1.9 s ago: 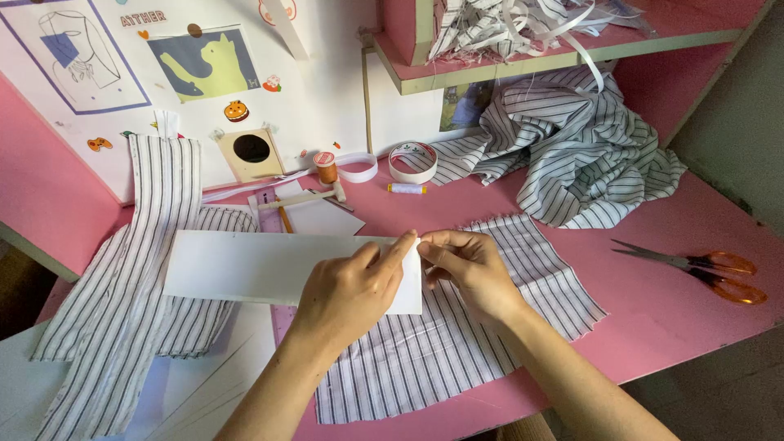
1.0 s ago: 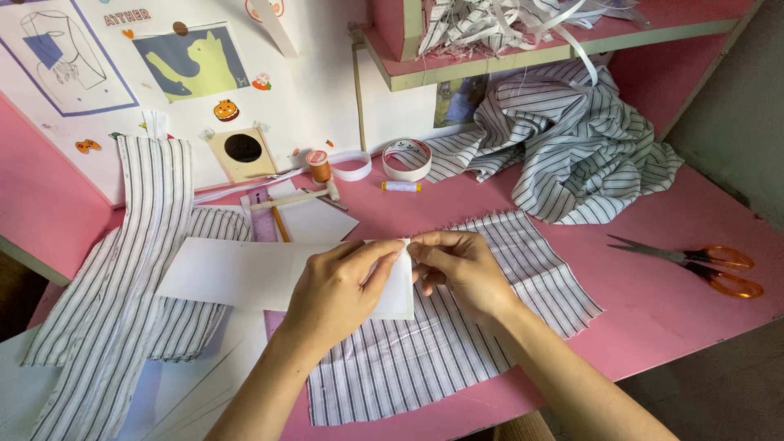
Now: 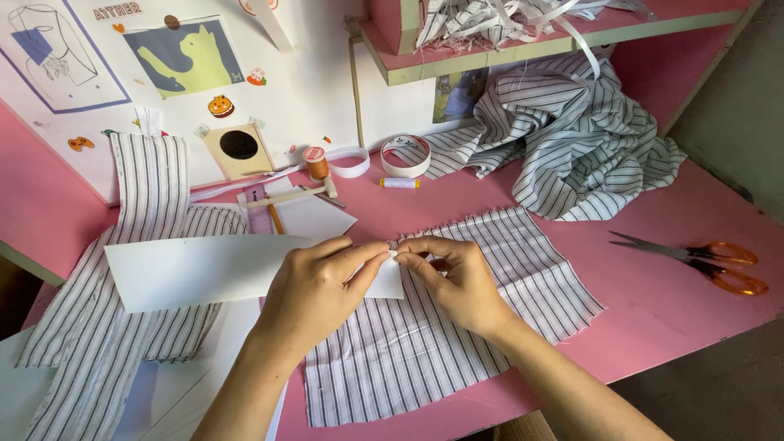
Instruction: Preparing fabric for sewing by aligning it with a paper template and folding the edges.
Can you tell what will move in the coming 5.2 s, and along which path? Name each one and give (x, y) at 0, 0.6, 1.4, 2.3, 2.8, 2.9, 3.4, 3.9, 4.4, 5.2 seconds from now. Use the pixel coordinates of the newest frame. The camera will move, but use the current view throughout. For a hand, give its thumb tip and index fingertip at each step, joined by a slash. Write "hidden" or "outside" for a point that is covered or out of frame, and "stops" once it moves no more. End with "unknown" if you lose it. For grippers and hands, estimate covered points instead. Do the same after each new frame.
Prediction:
white paper template: (260, 268) (272, 260) (269, 263) (253, 269) (265, 269) (267, 267) (472, 291) (529, 285) (534, 297) (531, 281)
long white tape backing strip: hidden hidden hidden hidden (377, 247) (347, 232) (312, 239) (289, 256) (290, 251) (338, 265)
left hand: (373, 252)/(386, 248) (363, 261)/(390, 249) (370, 267)/(381, 270) (376, 261)/(383, 253) (363, 248)/(366, 242) (343, 226)/(349, 222) (197, 186)/(195, 193) (180, 216)/(173, 231) (167, 203)/(161, 222) (361, 257)/(360, 267)
right hand: (398, 255)/(393, 251) (403, 257)/(397, 262) (392, 263)/(389, 267) (395, 259)/(386, 261) (402, 256)/(392, 256) (404, 251)/(396, 249) (621, 248)/(608, 253) (658, 246)/(646, 256) (398, 320)/(401, 247) (407, 303)/(410, 270)

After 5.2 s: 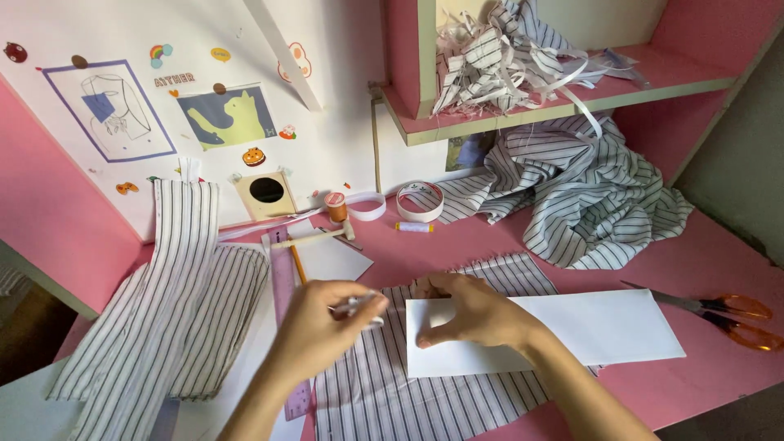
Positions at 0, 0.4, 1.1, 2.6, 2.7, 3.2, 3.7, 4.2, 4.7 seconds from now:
white paper template: (541, 331) (543, 331) (535, 331) (526, 336) (526, 336) (532, 343) (538, 346) (543, 348) (545, 349)
long white tape backing strip: (358, 309) (371, 329) (384, 339) (386, 323) (386, 324) (391, 328) stops
left hand: (379, 301)/(378, 310) (406, 356)/(404, 368) (393, 312)/(397, 314) (395, 317)/(398, 314) (396, 314)/(393, 327) (398, 327)/(405, 320) (405, 322)/(408, 317) (395, 329)/(405, 320) (397, 334)/(403, 325)
right hand: (421, 347)/(425, 315) (418, 332)/(411, 300) (407, 312)/(400, 307) (405, 299)/(400, 294) (396, 312)/(399, 294) (412, 306)/(399, 298) (416, 303)/(424, 304) (415, 310)/(423, 310) (416, 314)/(423, 312)

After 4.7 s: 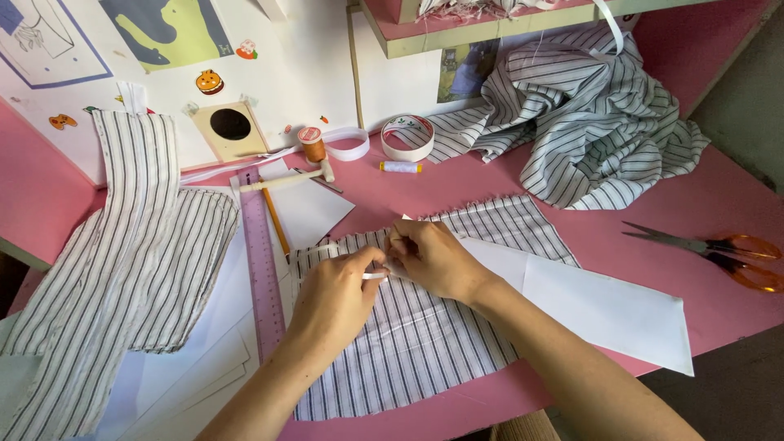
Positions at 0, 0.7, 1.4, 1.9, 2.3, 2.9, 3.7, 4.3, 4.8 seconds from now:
left hand: (377, 279)/(384, 269) (376, 275)/(381, 269) (369, 270)/(373, 266) (377, 265)/(374, 265) (368, 265)/(370, 266) (377, 266)/(376, 268) (367, 268)/(371, 264) (371, 268)/(374, 266) (372, 273)/(378, 270)

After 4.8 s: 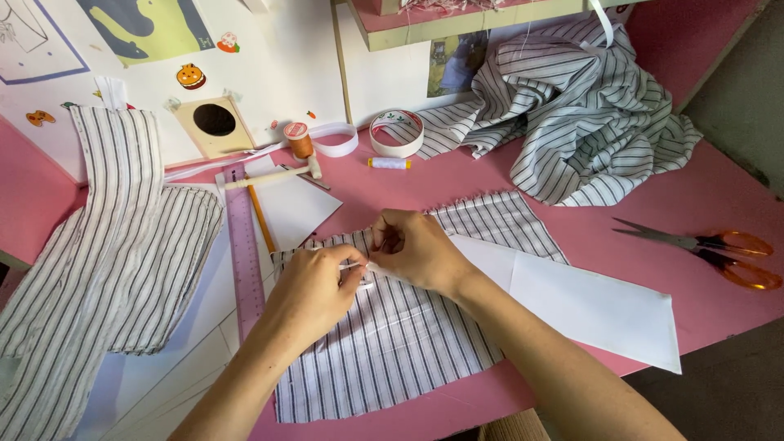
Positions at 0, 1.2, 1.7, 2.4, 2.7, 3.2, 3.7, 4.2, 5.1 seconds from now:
white paper template: (522, 289) (520, 289) (521, 289) (525, 290) (525, 292) (523, 272) (524, 274) (508, 257) (513, 258)
long white tape backing strip: (363, 284) (366, 280) (368, 308) (357, 292) (362, 297) (362, 294) (369, 293) (366, 288) (365, 295)
left hand: (357, 272)/(363, 269) (362, 261)/(362, 267) (367, 297)/(372, 315) (359, 275)/(362, 270) (373, 289)/(366, 273) (373, 281)/(373, 273) (373, 264)/(379, 260) (364, 261)/(370, 256) (361, 273)/(371, 268)
right hand: (374, 257)/(377, 248) (371, 260)/(376, 248) (376, 248)/(380, 246) (378, 260)/(378, 250) (380, 279)/(365, 237) (385, 267)/(361, 250) (383, 246)/(374, 230) (378, 252)/(368, 239) (384, 246)/(397, 239)

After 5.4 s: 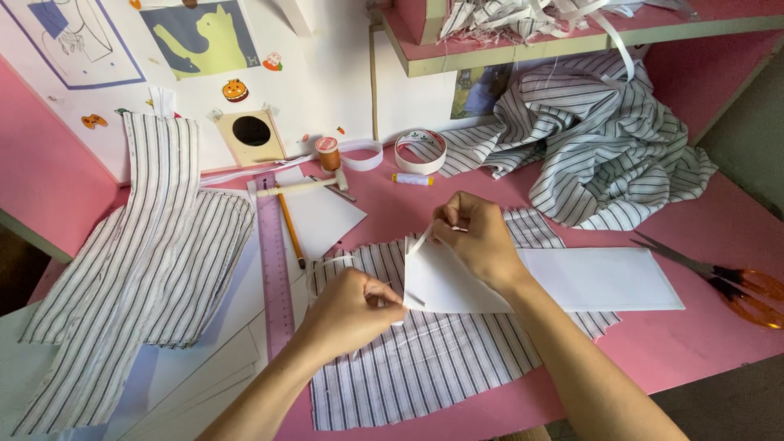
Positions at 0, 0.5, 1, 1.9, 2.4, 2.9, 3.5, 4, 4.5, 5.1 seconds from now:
long white tape backing strip: (394, 321) (345, 263) (393, 303) (355, 293) (343, 285) (319, 281) (449, 170) outside hidden hidden
short white tape backing strip: (420, 240) (416, 251) (402, 258) (356, 240) (343, 237) (308, 260) hidden hidden hidden hidden
left hand: (398, 318)/(405, 316) (403, 327)/(382, 330) (402, 272)/(401, 273) (360, 248)/(361, 251) (343, 241)/(346, 240) (301, 208)/(283, 242) (439, 80)/(457, 92) outside outside (413, 296)/(439, 296)
right hand: (432, 227)/(447, 226) (429, 233)/(450, 230) (412, 248)/(420, 240) (411, 293)/(409, 262) (412, 292)/(403, 279) (420, 257)/(424, 222) (463, 236)/(460, 223) unknown

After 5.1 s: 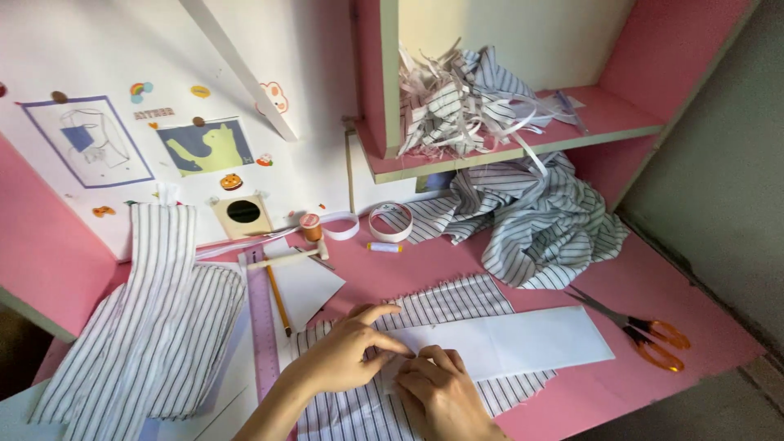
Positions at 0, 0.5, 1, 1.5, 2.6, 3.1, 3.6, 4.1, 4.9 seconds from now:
white paper template: (492, 348) (492, 348) (492, 348) (492, 348) (492, 348) (492, 348) (492, 348) (492, 348) (529, 347)
long white tape backing strip: hidden (578, 342) (701, 352) (754, 407) (459, 12) (464, 42) hidden hidden hidden
left hand: (389, 357)/(410, 356) (402, 367)/(420, 343) (402, 366)/(429, 338) (400, 366)/(427, 339) (460, 47)/(444, 23) (596, 346)/(610, 336) (580, 354)/(591, 341) (577, 354)/(591, 342) (480, 402)/(490, 331)
right hand: (396, 387)/(397, 380) (654, 277)/(651, 288) outside outside (608, 228)/(602, 210) (652, 375)/(639, 352) (636, 381)/(623, 353) (632, 384)/(627, 354) (645, 352)/(658, 347)

